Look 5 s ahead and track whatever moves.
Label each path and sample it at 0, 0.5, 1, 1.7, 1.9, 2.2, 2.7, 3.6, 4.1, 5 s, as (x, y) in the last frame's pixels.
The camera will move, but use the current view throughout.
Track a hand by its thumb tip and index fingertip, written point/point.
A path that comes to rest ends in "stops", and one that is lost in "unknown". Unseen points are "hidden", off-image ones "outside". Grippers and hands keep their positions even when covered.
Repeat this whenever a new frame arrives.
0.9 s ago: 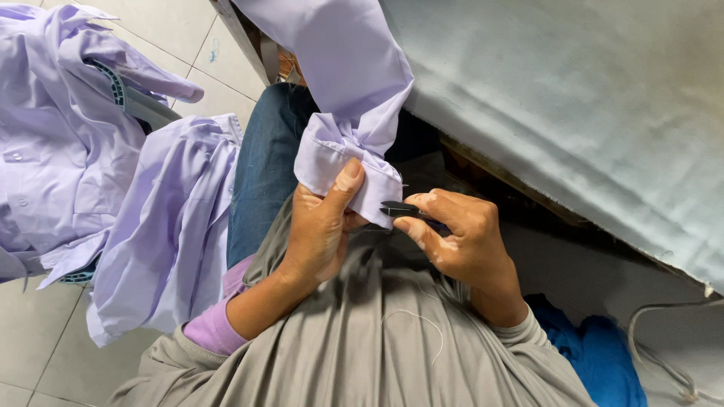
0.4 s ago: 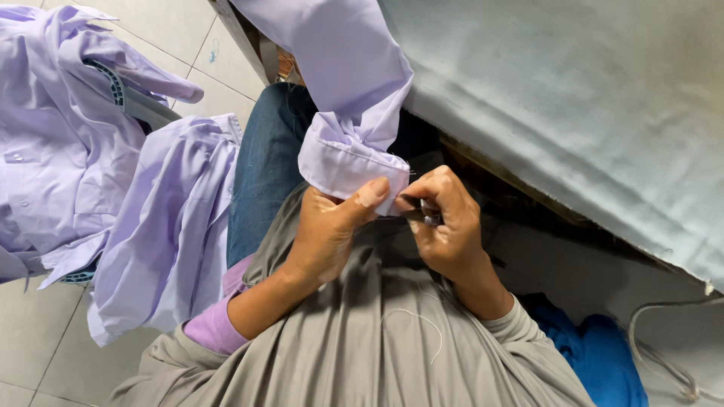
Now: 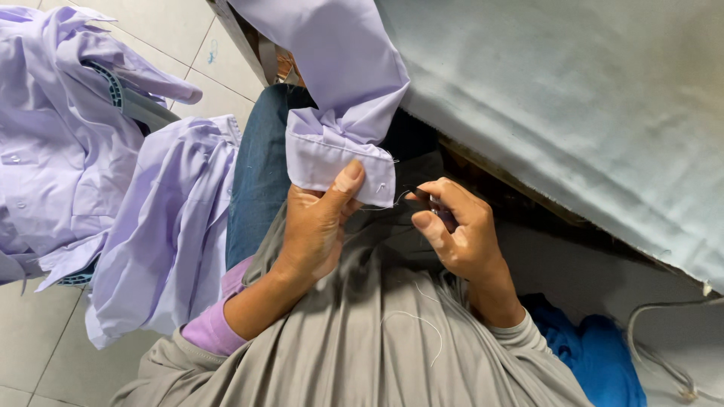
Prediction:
black thread snips: (431, 205) (412, 199) (441, 193) (416, 182) (412, 184) (410, 186) (466, 226) (442, 193) (422, 200) (422, 196)
left hand: (361, 168)/(355, 156) (372, 174)/(367, 161) (370, 172)/(364, 162) (339, 164)/(346, 156) (341, 168)/(350, 159) (346, 170)/(354, 162) (348, 161)/(347, 154) (386, 187)/(381, 173) (392, 199)/(386, 183) (382, 211)/(374, 182)
right hand: (410, 221)/(414, 206) (403, 212)/(408, 208) (416, 203)/(419, 193) (405, 194)/(406, 189) (401, 196)/(402, 192) (408, 197)/(405, 196) (431, 237)/(424, 250) (424, 192)/(427, 193) (413, 208)/(414, 205) (394, 198)/(396, 197)

